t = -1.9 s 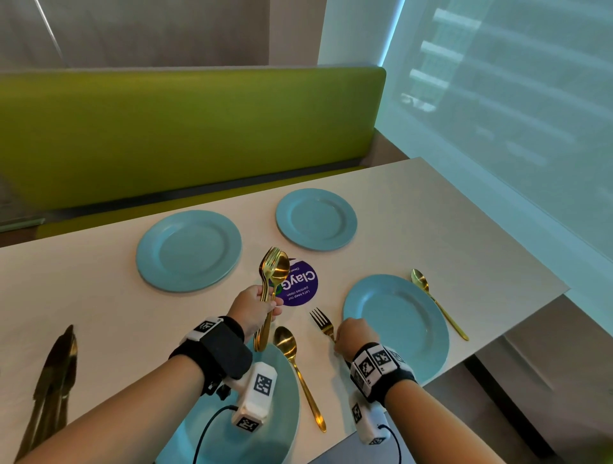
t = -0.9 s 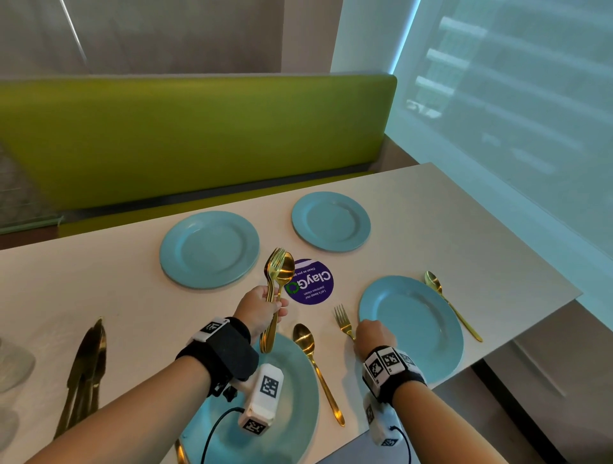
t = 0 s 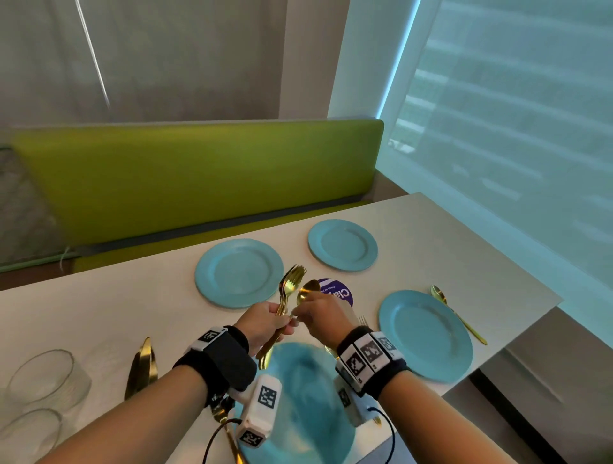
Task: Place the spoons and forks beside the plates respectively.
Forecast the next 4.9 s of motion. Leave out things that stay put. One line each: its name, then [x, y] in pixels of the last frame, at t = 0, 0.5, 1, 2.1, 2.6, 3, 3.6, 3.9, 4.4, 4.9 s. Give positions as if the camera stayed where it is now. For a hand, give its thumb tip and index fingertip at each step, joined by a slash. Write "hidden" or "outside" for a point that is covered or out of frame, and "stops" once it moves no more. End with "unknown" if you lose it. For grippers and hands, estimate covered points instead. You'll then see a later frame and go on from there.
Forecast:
bunch of gold spoons and forks: [282, 308] [252, 328] [214, 272] [206, 265] [207, 265] [211, 266] [147, 269] [126, 272] [116, 279] [112, 280]
gold spoon: [306, 293] [266, 311] [260, 277] [279, 250] [284, 256] stops
gold fork: hidden hidden hidden hidden hidden [223, 261] [192, 294] [193, 288] [180, 272] [182, 261]
left hand: [286, 316]/[291, 313] [250, 340]/[257, 342] [219, 278]/[220, 274] [209, 264]/[210, 263] [207, 268]/[212, 264] [212, 270]/[221, 268] [149, 280]/[151, 276] [128, 278]/[135, 275] [118, 284]/[120, 279] [114, 285]/[116, 280]
right hand: [299, 310]/[289, 308] [263, 336]/[254, 341] [277, 278]/[273, 279] [282, 256]/[289, 258] [276, 240]/[284, 246] [219, 266]/[214, 271] [209, 285]/[207, 290] [193, 290]/[201, 285] [187, 276]/[187, 280] [188, 267]/[188, 271]

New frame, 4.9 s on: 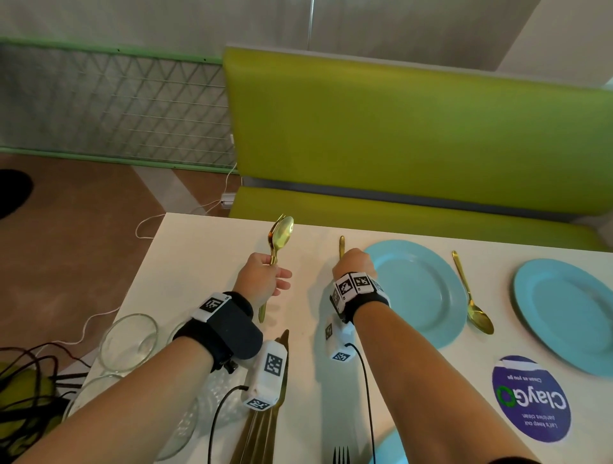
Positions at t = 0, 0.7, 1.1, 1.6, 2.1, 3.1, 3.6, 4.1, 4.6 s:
bunch of gold spoons and forks: [274, 256] [272, 262] [275, 264] [350, 308] hidden hidden hidden hidden hidden
gold fork: [342, 251] [341, 248] [341, 248] [343, 273] stops
gold spoon: hidden hidden hidden [393, 286] [491, 412] outside outside outside outside
gold fork: hidden hidden hidden hidden [487, 383] [515, 279] [500, 280] [518, 291] [525, 304]
left hand: [274, 264]/[277, 257] [273, 267]/[276, 263] [276, 269]/[279, 265] [363, 313]/[367, 312] [497, 402]/[491, 390] [519, 278]/[520, 276] [503, 282]/[504, 279] [519, 295]/[521, 292] [527, 294]/[493, 269]
right hand: [348, 264]/[344, 266] [346, 260]/[343, 263] [347, 260]/[345, 262] [368, 311]/[355, 303] [529, 419]/[508, 408] outside outside [610, 270]/[605, 266] [541, 302]/[530, 306]

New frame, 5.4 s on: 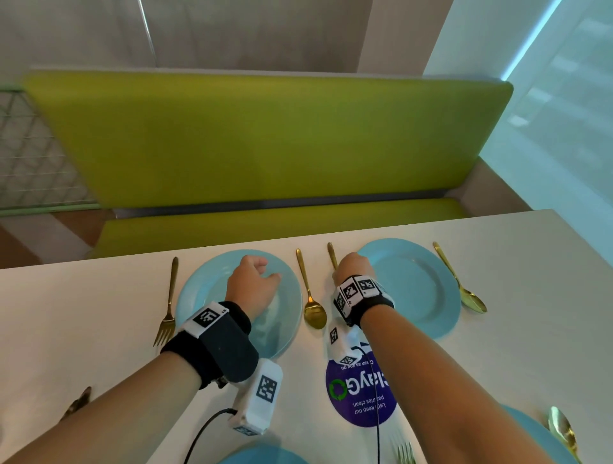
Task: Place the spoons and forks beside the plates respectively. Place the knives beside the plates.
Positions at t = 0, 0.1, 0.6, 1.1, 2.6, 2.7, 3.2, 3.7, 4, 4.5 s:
left hand: [276, 271]/[264, 259] [275, 270]/[263, 259] [270, 270]/[261, 261] [219, 298]/[213, 282] outside outside outside outside outside outside
right hand: [344, 270]/[342, 275] [344, 269]/[340, 273] [344, 266]/[344, 269] [368, 266]/[378, 284] outside outside outside outside outside outside

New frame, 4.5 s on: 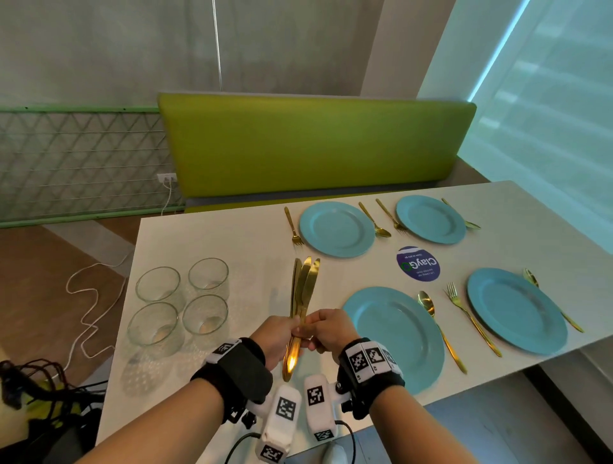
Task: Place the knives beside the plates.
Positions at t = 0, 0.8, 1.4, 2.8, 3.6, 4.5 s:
bunch of gold knives: [299, 314] [322, 275] [364, 227] [325, 212] [328, 210] [304, 212]
gold knife: hidden [350, 263] [384, 232] [383, 206] stops
left hand: [297, 317]/[313, 329] [331, 282]/[339, 294] [366, 236]/[372, 241] [329, 216]/[330, 220] [326, 220]/[334, 218] [299, 218]/[311, 218]
right hand: [292, 331]/[303, 329] [332, 276]/[344, 279] [391, 253]/[391, 246] [387, 212]/[385, 215] [357, 195]/[351, 194] [311, 225]/[310, 221]

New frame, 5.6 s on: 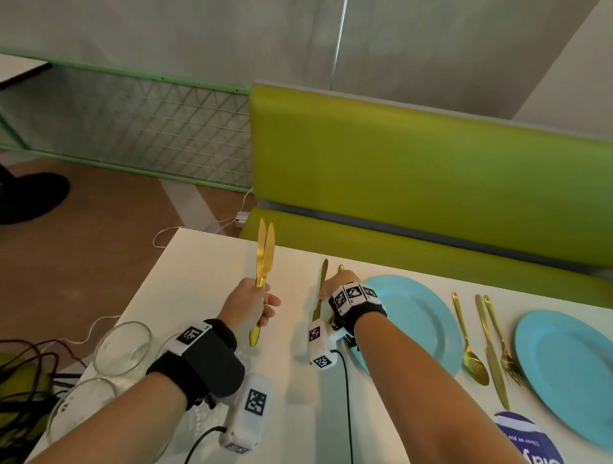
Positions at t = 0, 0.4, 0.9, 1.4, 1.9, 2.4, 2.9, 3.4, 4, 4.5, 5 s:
bunch of gold knives: [262, 279] [263, 284] [269, 287] [295, 285] [342, 295] [345, 300] [352, 303] [404, 375] outside hidden hidden
gold knife: [491, 350] [491, 350] [491, 350] [491, 350] [490, 326] [487, 323] [485, 322] [488, 341] stops
left hand: [259, 286]/[268, 288] [260, 291]/[270, 292] [266, 294]/[276, 295] [294, 291]/[304, 294] [339, 301]/[350, 307] [341, 308]/[352, 311] [348, 312]/[358, 314] [403, 378]/[413, 394] outside outside outside
right hand: [325, 290]/[333, 283] [333, 280]/[335, 283] [340, 282]/[338, 292] [404, 281]/[407, 285] [486, 335]/[497, 343] [494, 336]/[500, 344] [486, 332]/[502, 345] [442, 389]/[438, 398] outside outside outside

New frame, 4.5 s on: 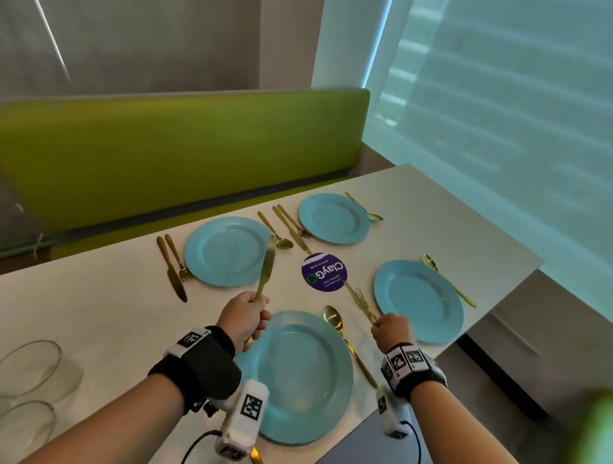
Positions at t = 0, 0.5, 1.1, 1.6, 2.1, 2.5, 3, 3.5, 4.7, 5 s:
gold knife: [365, 308] [360, 315] [357, 323] [364, 320] [363, 320] [372, 330] stops
gold knife: [261, 290] [264, 288] [272, 290] [273, 294] [271, 295] [274, 296] [267, 327] [266, 315] [207, 407] [212, 403]
left hand: [262, 298]/[269, 303] [264, 298]/[273, 297] [271, 298]/[279, 297] [272, 304]/[281, 304] [270, 304]/[278, 304] [270, 311]/[282, 305] [268, 349]/[283, 343] [243, 342]/[249, 334] [121, 400]/[129, 398] [127, 397]/[134, 395]
right hand: [377, 326]/[374, 329] [376, 328]/[375, 329] [373, 332]/[373, 336] [382, 329]/[380, 336] [379, 331]/[379, 336] [340, 309]/[338, 311] [273, 333]/[262, 336] [258, 332]/[259, 340] [217, 433]/[235, 422] [221, 430]/[237, 423]

